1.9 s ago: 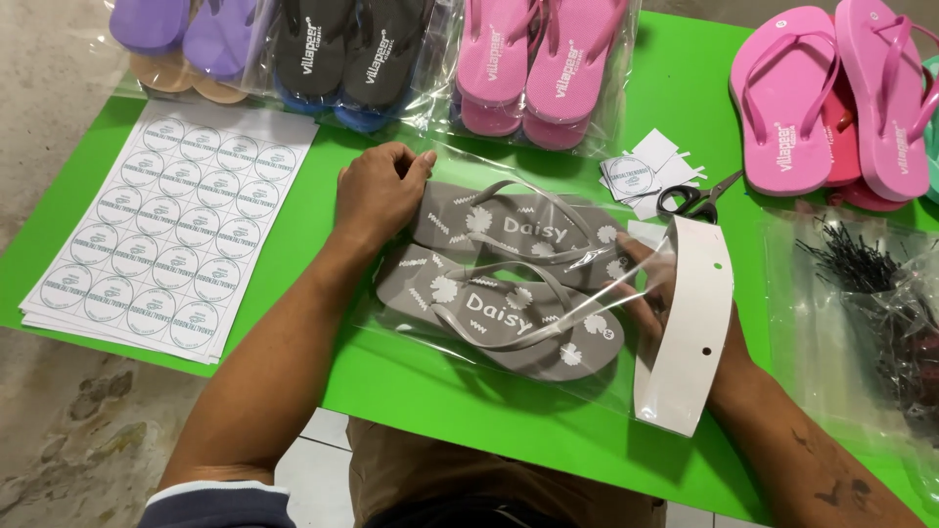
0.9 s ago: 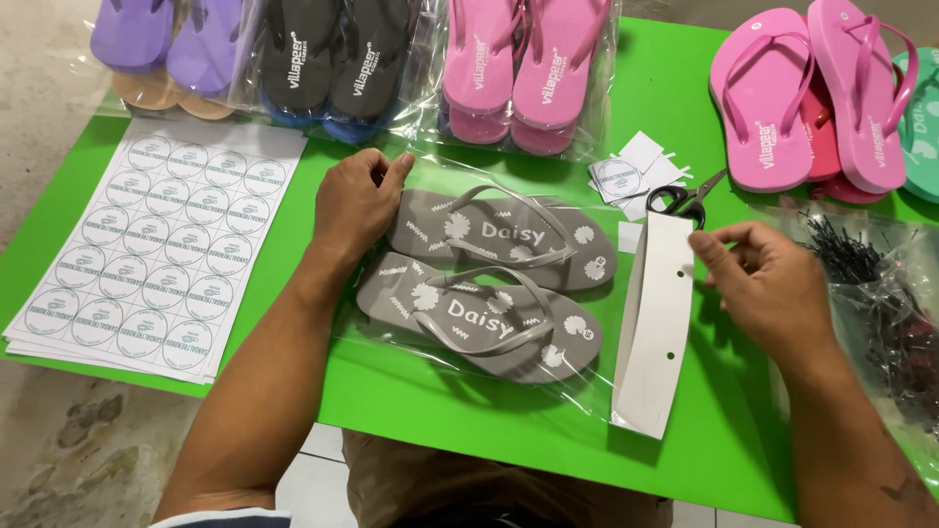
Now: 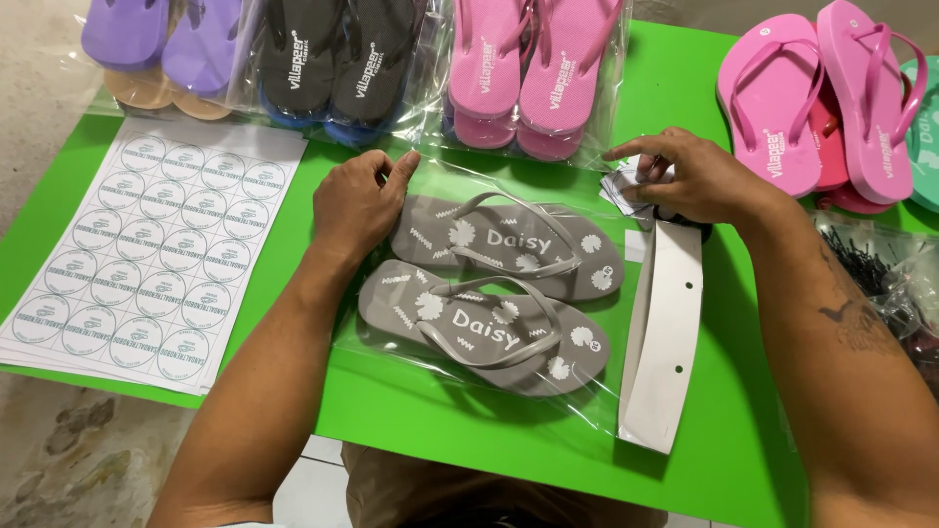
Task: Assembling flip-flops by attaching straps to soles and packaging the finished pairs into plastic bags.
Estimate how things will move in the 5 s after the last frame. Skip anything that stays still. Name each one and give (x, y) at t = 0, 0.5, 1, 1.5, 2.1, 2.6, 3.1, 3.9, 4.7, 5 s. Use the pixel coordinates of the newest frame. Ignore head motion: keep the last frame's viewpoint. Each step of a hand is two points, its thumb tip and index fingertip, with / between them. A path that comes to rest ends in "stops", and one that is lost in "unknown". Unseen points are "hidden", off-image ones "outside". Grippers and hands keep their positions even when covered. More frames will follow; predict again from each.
small square paper label with round logo: (625, 186) (625, 186) (624, 188) (626, 187) (635, 187) (637, 186) (636, 184) (630, 180) (677, 164) (698, 200)
right hand: (632, 200)/(617, 162) (624, 200)/(617, 161) (646, 202)/(614, 169) (643, 196)/(615, 167) (645, 216)/(624, 168) (638, 227)/(625, 169) (640, 209)/(627, 172) (622, 213)/(604, 162) (677, 167)/(679, 162) (697, 189)/(686, 185)

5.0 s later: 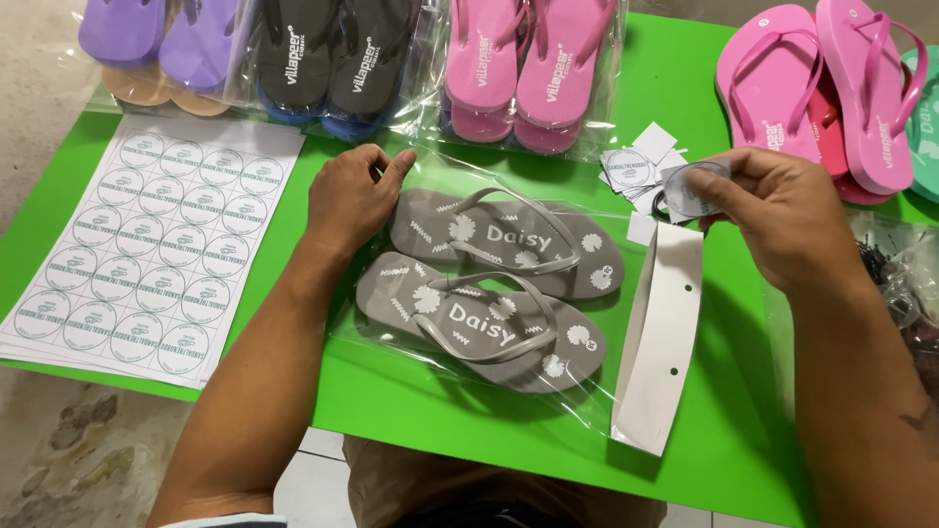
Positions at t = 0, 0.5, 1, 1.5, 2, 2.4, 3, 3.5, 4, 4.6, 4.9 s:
grey Daisy flip-flops in clear bag with white header: (505, 290) (506, 293) (506, 293) (506, 293) (506, 293) (505, 297) (505, 292) (507, 295) (512, 293) (512, 321) (508, 324)
small square paper label with round logo: (695, 191) (709, 264) (664, 283) (719, 259) (643, 289) (591, 309) (581, 302) (581, 302) (580, 307) (581, 328) (578, 325)
left hand: (411, 153)/(388, 186) (462, 175)/(441, 180) (648, 271)/(631, 269) (628, 249)/(602, 229) (527, 188)/(495, 177) (495, 187)/(447, 174) (540, 207)/(509, 168) (531, 208)/(494, 156) (433, 144)/(423, 182) (393, 193)/(390, 227) (339, 345)/(342, 371)
right hand: (694, 180)/(683, 175) (735, 246)/(714, 243) (706, 273)/(683, 256) (740, 280)/(739, 281) (696, 313)/(693, 337) (624, 306)/(635, 312) (699, 279)/(686, 300) (686, 260)/(699, 280) (696, 243)/(694, 262) (691, 245)/(688, 279) (689, 292)/(676, 311)

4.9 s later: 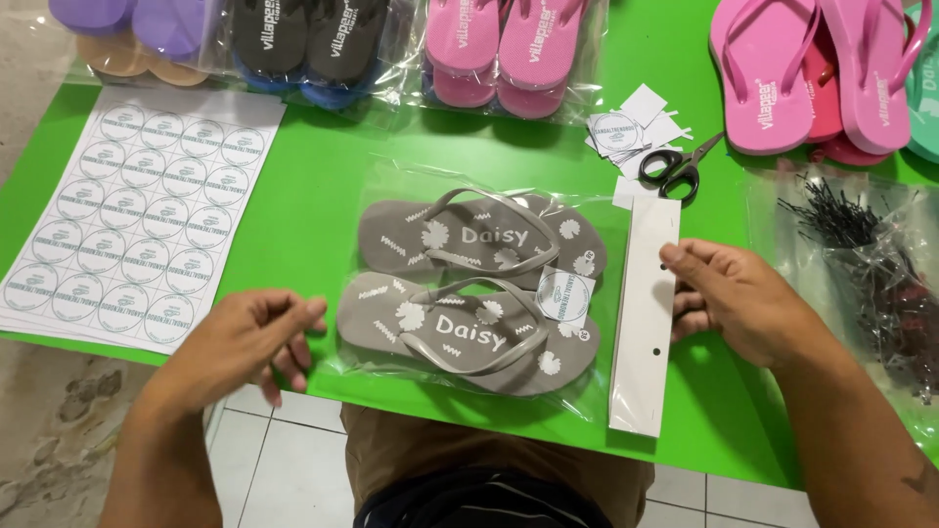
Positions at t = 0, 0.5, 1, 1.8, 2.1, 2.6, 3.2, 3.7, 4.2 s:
grey Daisy flip-flops in clear bag with white header: (491, 293) (491, 300) (492, 291) (533, 336) (532, 334) (570, 295) (577, 328) (570, 325) (579, 318)
small square paper label with round logo: (563, 295) (565, 305) (567, 292) (563, 264) (548, 253) (588, 224) (587, 255) (580, 251) (585, 242)
left hand: (318, 312)/(323, 339) (330, 366)/(328, 389) (335, 227)/(337, 245) (355, 320)/(339, 339) (467, 199)/(442, 216) (531, 163)/(509, 154) (534, 169)/(527, 187) (520, 155)/(522, 176) (524, 171)/(526, 167)
right hand: (669, 257)/(658, 278) (649, 412)/(656, 432) (654, 365)/(639, 367) (680, 225)/(679, 234) (654, 218)/(660, 204) (706, 177)/(712, 174) (680, 190)/(694, 186) (708, 167)/(675, 175) (688, 179)/(677, 218)

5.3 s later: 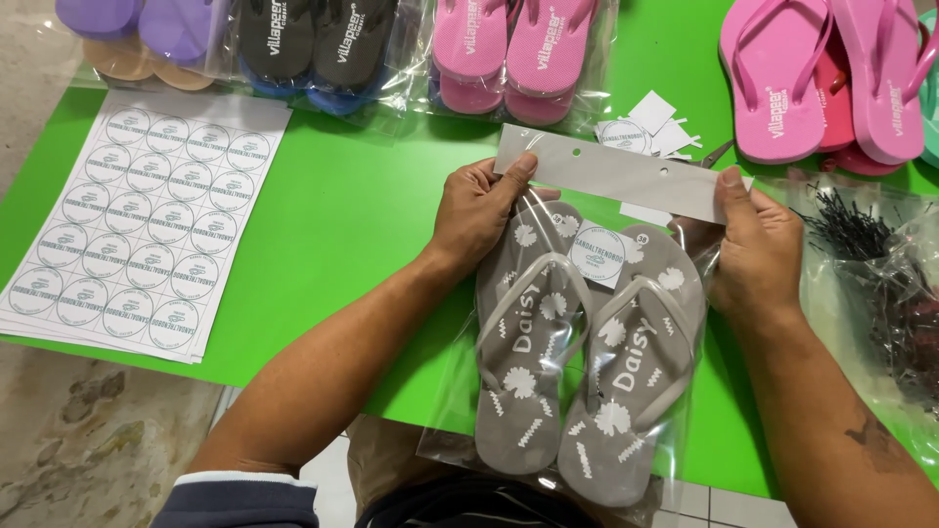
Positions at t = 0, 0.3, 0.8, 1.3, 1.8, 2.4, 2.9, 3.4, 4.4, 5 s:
grey Daisy flip-flops in clear bag with white header: (584, 326) (583, 323) (562, 276) (561, 244) (559, 232) (539, 224) (342, 123) outside outside outside
small square paper label with round logo: (597, 254) (593, 250) (559, 201) (546, 173) (550, 157) (556, 150) (345, 25) hidden hidden hidden
left hand: (535, 156)/(541, 184) (531, 155)/(538, 185) (476, 118)/(488, 132) (440, 142)/(448, 216) (353, 347)/(460, 291) (521, 349)/(505, 333) (339, 255)/(326, 238) outside outside outside
right hand: (727, 170)/(695, 186) (717, 175)/(702, 189) (655, 261)/(627, 230) (636, 284)/(626, 240) (630, 287)/(627, 238) (604, 305)/(615, 241) (619, 286)/(598, 261) (599, 312)/(577, 302) (590, 332)/(569, 326) (583, 328)/(570, 326)

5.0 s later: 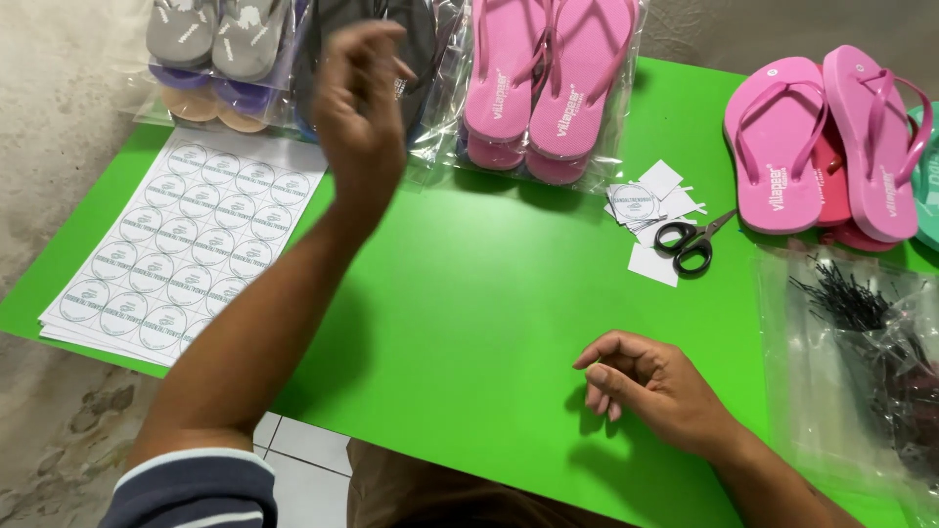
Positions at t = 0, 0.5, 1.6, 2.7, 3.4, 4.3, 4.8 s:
pink flip-flop, right foot: (871, 144) (871, 144) (871, 144) (858, 121) (861, 126) (733, 210) (632, 277)
left hand: (381, 62)/(386, 50) (637, 292)/(627, 289) (635, 319)/(636, 311) (637, 326)/(635, 329) (637, 331)/(636, 330) (611, 258)/(623, 246) (593, 210)/(585, 213)
right hand: (591, 376)/(579, 373) (624, 324)/(617, 346) (646, 303)/(659, 333) (813, 146)/(873, 141) (852, 130)/(911, 115) unknown

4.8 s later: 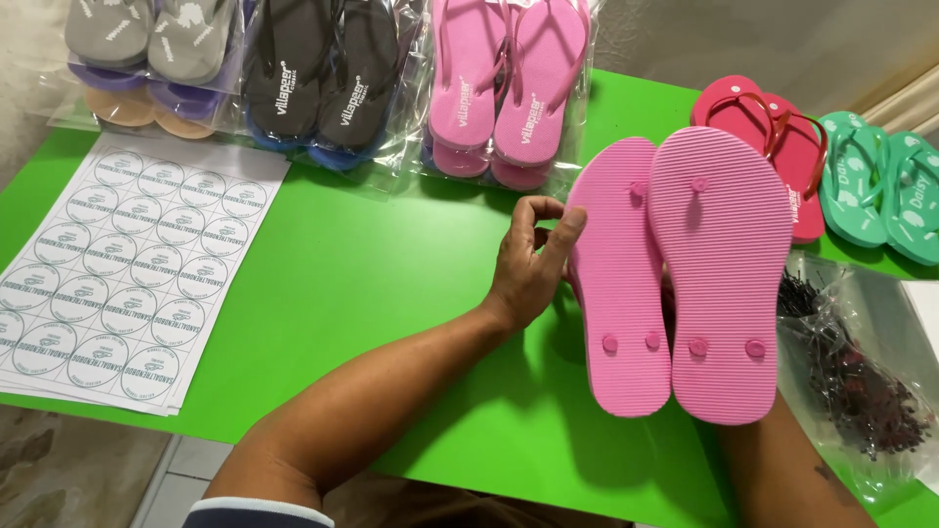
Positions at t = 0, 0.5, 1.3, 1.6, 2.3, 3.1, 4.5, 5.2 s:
pink flip-flop, left foot: hidden (682, 283) (667, 292) (685, 288) (602, 246) (490, 311) (500, 329) (497, 331)
pink flip-flop, right foot: (619, 276) (596, 289) (591, 309) (607, 286) (678, 267) (621, 345) (580, 337) (579, 339)
left hand: (579, 213)/(567, 216) (567, 222)/(574, 211) (565, 209)/(550, 200) (613, 245)/(587, 190) (585, 287)/(608, 235) (487, 279)/(446, 308) (508, 294)/(500, 240) (507, 302)/(499, 237)

